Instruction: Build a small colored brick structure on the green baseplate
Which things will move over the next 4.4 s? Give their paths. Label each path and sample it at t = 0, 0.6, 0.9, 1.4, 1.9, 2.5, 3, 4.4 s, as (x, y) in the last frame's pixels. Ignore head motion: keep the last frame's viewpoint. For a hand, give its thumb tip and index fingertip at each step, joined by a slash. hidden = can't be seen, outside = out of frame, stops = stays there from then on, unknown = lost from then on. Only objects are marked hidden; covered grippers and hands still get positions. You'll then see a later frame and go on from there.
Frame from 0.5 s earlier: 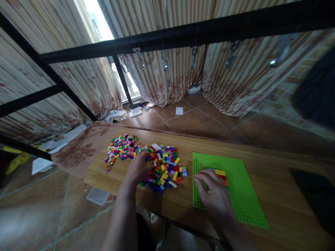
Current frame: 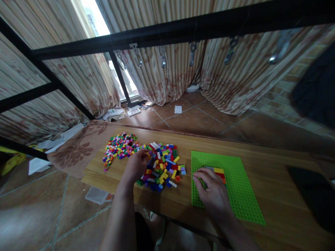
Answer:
yellow toy brick: hidden (190, 167) (203, 172) (242, 166) (238, 166) (218, 169) (207, 168) (208, 169)
left hand: (148, 157)/(151, 152) (191, 165)/(190, 158) (204, 171)/(204, 164) (197, 172)/(201, 167) (197, 172)/(201, 166) (191, 167)/(195, 168) (196, 171)/(203, 167) (197, 172)/(204, 168)
right hand: (196, 177)/(192, 177) (195, 179)/(198, 166) (202, 178)/(204, 166) (240, 169)/(242, 161) (236, 169)/(237, 161) (217, 171)/(218, 166) (205, 169)/(207, 165) (209, 173)/(207, 165)

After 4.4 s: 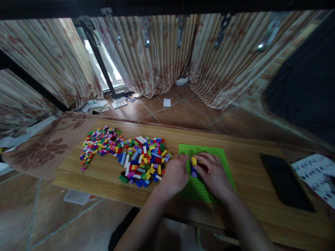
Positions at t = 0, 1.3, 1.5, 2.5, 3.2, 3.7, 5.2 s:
left hand: (184, 165)/(191, 160) (188, 168)/(197, 164) (187, 166)/(197, 161) (192, 165)/(197, 156) (192, 167)/(195, 155) (185, 165)/(191, 154) (147, 162)/(154, 155)
right hand: (195, 165)/(193, 158) (195, 165)/(192, 158) (198, 163)/(198, 151) (203, 176)/(198, 160) (202, 174)/(198, 160) (214, 162)/(206, 157) (203, 166)/(194, 162)

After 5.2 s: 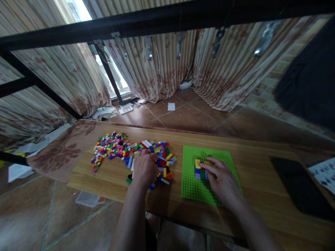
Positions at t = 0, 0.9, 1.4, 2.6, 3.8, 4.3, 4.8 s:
dark blue toy brick: hidden hidden (180, 158) (205, 162) stops
left hand: (153, 165)/(159, 158) (158, 158)/(160, 156) (179, 156)/(180, 151) (193, 165)/(197, 157) (195, 169)/(203, 160) (197, 171)/(201, 161) (198, 171)/(202, 161)
right hand: (208, 169)/(199, 165) (213, 167)/(203, 163) (219, 164)/(214, 159) (208, 164)/(201, 158) (208, 162)/(201, 155) (208, 162)/(200, 155) (207, 162)/(201, 152)

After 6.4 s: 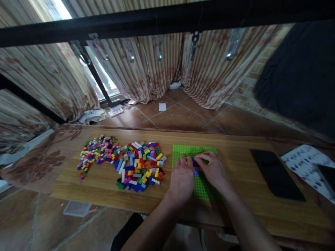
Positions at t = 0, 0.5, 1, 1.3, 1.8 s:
left hand: (187, 168)/(190, 160) (186, 171)/(192, 160) (160, 158)/(161, 157) (146, 157)/(149, 157) (155, 163)/(152, 161)
right hand: (196, 157)/(194, 159) (196, 158)/(195, 158) (214, 150)/(210, 151) (213, 149)/(209, 151) (211, 150)/(208, 151)

